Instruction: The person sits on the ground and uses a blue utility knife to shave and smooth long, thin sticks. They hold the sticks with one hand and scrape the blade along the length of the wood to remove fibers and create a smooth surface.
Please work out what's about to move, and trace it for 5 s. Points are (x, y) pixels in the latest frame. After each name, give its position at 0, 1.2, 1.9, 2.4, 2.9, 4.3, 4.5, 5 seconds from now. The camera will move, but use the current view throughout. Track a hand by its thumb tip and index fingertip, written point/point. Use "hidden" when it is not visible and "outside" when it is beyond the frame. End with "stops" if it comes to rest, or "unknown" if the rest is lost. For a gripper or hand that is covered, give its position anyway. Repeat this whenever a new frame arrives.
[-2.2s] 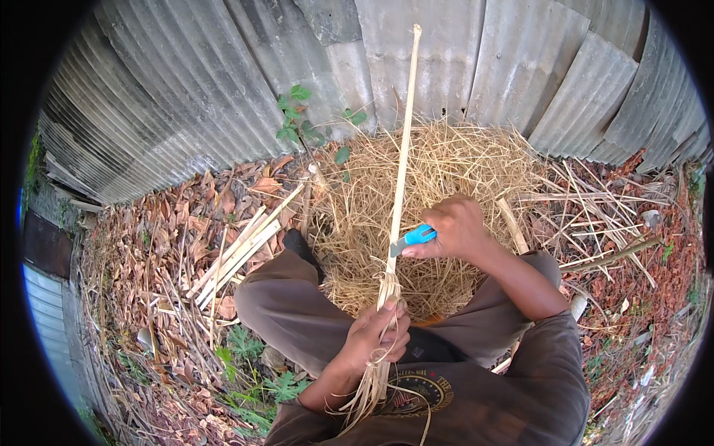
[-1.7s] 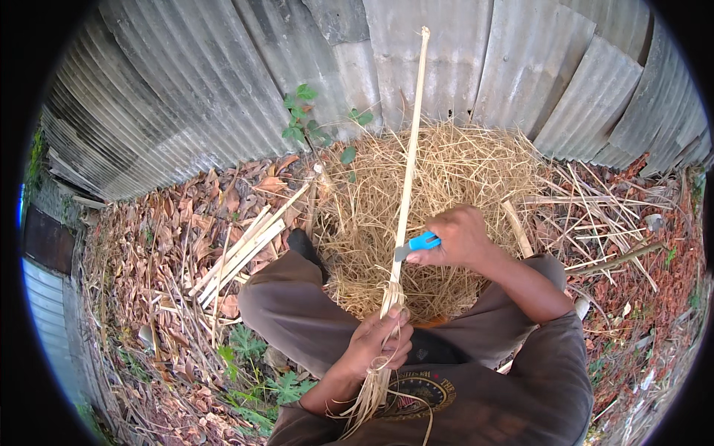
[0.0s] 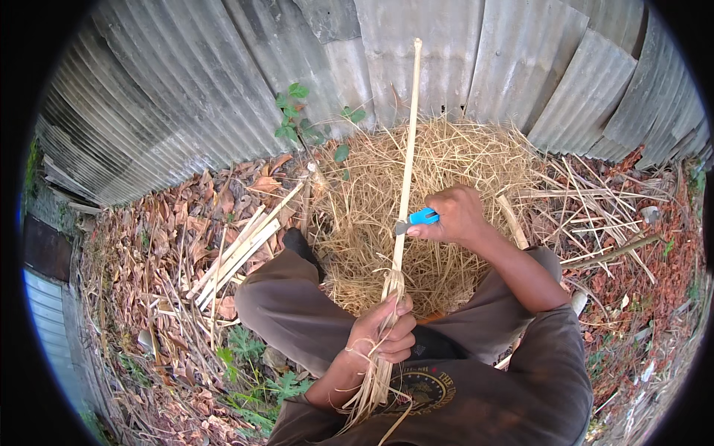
long pale stick with frayed end: (399, 244) (394, 248) (436, 269) (404, 247) (418, 258) (403, 251) (409, 256) (419, 275)
blue utility knife: (423, 217) (417, 217) (502, 123) (436, 200) (447, 161) (429, 171) (440, 157) (528, 117)
left hand: (391, 292)/(398, 312) (389, 292)/(397, 311) (406, 340)/(409, 360) (392, 301)/(400, 322) (406, 311)/(413, 333) (401, 315)/(400, 335) (402, 326)/(401, 346) (388, 359)/(387, 373)
right hand: (405, 236)/(439, 219) (404, 230)/(435, 217) (483, 108)/(495, 142) (418, 215)/(451, 211) (431, 165)/(460, 182) (410, 194)/(445, 186) (426, 164)/(457, 169) (512, 101)/(521, 131)

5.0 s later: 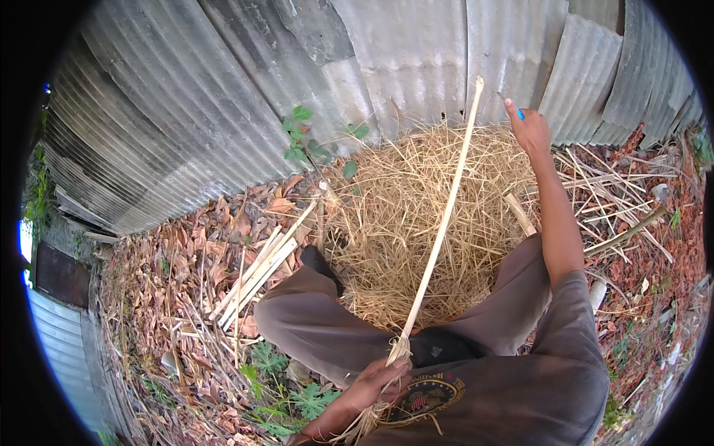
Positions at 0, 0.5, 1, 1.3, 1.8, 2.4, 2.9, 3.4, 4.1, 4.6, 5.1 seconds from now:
long pale stick with frayed end: (427, 277) (400, 254) (401, 253) (406, 256) (414, 267) (405, 268) (393, 235) (401, 247) (409, 249) (439, 260) (399, 246)
blue utility knife: (519, 113) (424, 228) (425, 222) (433, 193) (449, 155) (480, 140) (418, 244) (426, 216) (435, 190) (487, 117) (428, 241)
left hand: (403, 360)/(403, 373) (405, 314)/(405, 332) (409, 318)/(407, 337) (410, 331)/(409, 345) (411, 347)/(410, 359) (395, 339)/(397, 356) (395, 293)/(402, 313) (402, 306)/(409, 325) (404, 324)/(413, 342) (414, 346)/(419, 365) (392, 313)/(401, 328)
right hand: (500, 100)/(515, 128) (409, 255)/(444, 233) (414, 240)/(450, 219) (416, 212)/(451, 195) (431, 168)/(463, 164) (459, 141)/(480, 158) (405, 257)/(440, 233) (412, 238)/(449, 219) (419, 208)/(454, 192) (468, 110)/(491, 134) (413, 262)/(445, 241)

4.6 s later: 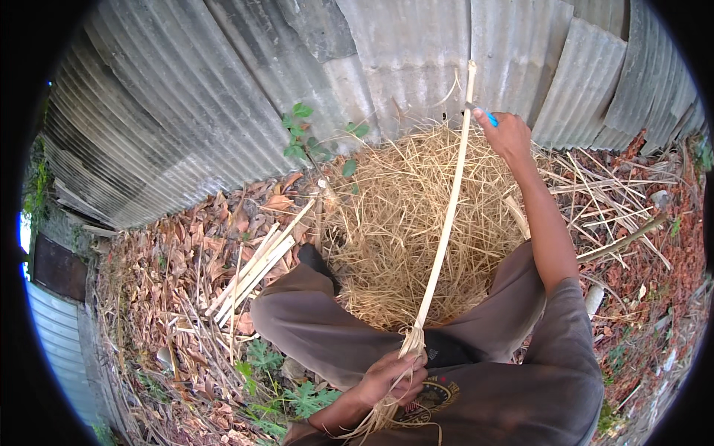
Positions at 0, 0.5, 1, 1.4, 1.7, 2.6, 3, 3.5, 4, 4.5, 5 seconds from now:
long pale stick with frayed end: (438, 262) (398, 247) (400, 247) (401, 250) (421, 261) (427, 280) (397, 255) (398, 256) (412, 274) (427, 290) (393, 252)
blue utility knife: (490, 118) (427, 242) (418, 241) (421, 222) (445, 169) (496, 123) (418, 245) (420, 226) (448, 156) (499, 122) (413, 248)
left hand: (411, 348)/(415, 367) (389, 314)/(397, 330) (398, 315)/(408, 332) (400, 313)/(410, 332) (410, 331)/(418, 348) (391, 363)/(396, 379) (393, 315)/(398, 334) (397, 321)/(395, 340) (405, 348)/(404, 360) (399, 368)/(398, 383) (388, 306)/(396, 323)
right hand: (471, 111)/(494, 136) (412, 263)/(444, 243) (405, 255)/(440, 235) (409, 233)/(442, 216) (428, 177)/(457, 184) (480, 120)/(497, 138) (406, 265)/(439, 241) (407, 247)/(441, 225) (431, 162)/(461, 170) (482, 114)/(502, 139) (400, 266)/(435, 245)

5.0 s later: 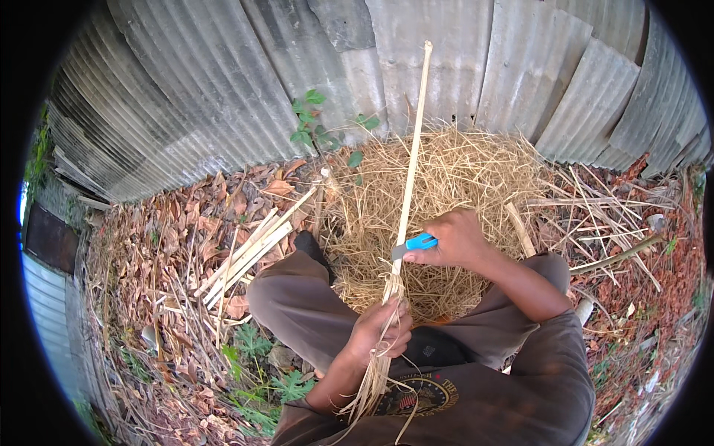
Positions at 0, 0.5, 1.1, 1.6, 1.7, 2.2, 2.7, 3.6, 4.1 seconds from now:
long pale stick with frayed end: (400, 243) (406, 236) (409, 250) (418, 258) (419, 260) (434, 277) (413, 259) (430, 278) (426, 285)
blue utility knife: (419, 242) (424, 224) (435, 204) (454, 157) (460, 153) (504, 124) (469, 173) (495, 131) (548, 140)
left hand: (391, 297)/(398, 314) (399, 299)/(401, 321) (401, 322)/(399, 345) (405, 334)/(404, 353) (402, 335)/(402, 354) (397, 359)/(399, 375) (389, 330)/(391, 348) (401, 344)/(400, 357) (386, 353)/(386, 365)
right hand: (406, 258)/(441, 241) (410, 245)/(447, 222) (420, 221)/(452, 208) (440, 167)/(468, 167) (444, 163)/(471, 163) (488, 122)/(507, 138) (450, 172)/(476, 193) (487, 134)/(494, 139) (558, 118)/(556, 123)

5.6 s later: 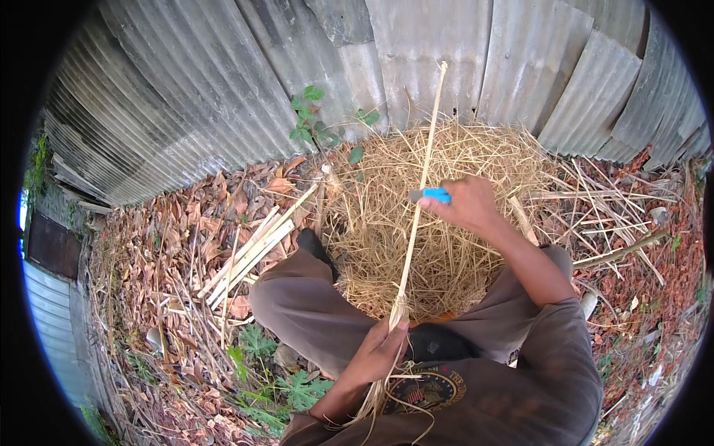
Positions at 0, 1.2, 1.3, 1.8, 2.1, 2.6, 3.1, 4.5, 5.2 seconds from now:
long pale stick with frayed end: (408, 259) (408, 306) (369, 290) (398, 240) (410, 239) (405, 241) (405, 243) (409, 245) (422, 265)
blue utility knife: (435, 195) (558, 142) (565, 162) (467, 189) (425, 244) (422, 230) (425, 230) (430, 231) (459, 173)
left hand: (405, 321)/(403, 335) (358, 381)/(360, 383) (349, 376)/(355, 382) (385, 300)/(394, 320) (392, 287)/(404, 314) (394, 290)/(402, 320) (395, 298)/(398, 329) (401, 300)/(402, 330) (405, 334)/(401, 365)
right hand: (420, 207)/(454, 207) (538, 134)/(555, 152) (557, 152)/(571, 173) (452, 199)/(476, 205) (413, 259)/(446, 240) (408, 249)/(439, 232) (411, 245)/(443, 230) (415, 251)/(451, 229) (443, 181)/(472, 186)

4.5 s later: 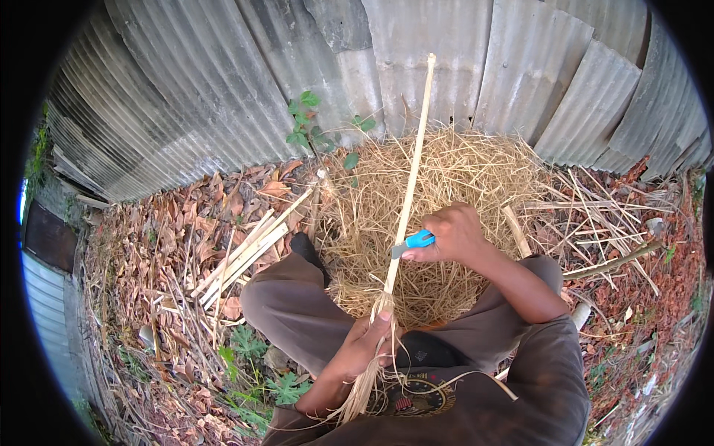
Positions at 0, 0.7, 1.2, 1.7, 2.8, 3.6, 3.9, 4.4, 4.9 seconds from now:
long pale stick with frayed end: (396, 254) (409, 274) (427, 290) (397, 263) (413, 283) (393, 256) (395, 258) (393, 257) (388, 257)
blue utility knife: (418, 240) (449, 183) (510, 139) (424, 225) (475, 145) (416, 241) (431, 206) (422, 217) (411, 243)
left hand: (387, 308)/(387, 337) (391, 342)/(386, 372) (389, 363)/(384, 391) (387, 312)/(390, 340) (387, 358)/(380, 386) (387, 310)/(387, 340) (390, 314)/(385, 349) (396, 315)/(393, 344) (394, 314)/(390, 335)
right hand: (403, 260)/(440, 239) (433, 191)/(463, 196) (495, 135)/(511, 154) (409, 238)/(441, 232) (460, 145)/(486, 160) (400, 253)/(437, 243) (412, 219)/(442, 218) (405, 227)/(442, 218) (396, 260)/(433, 240)

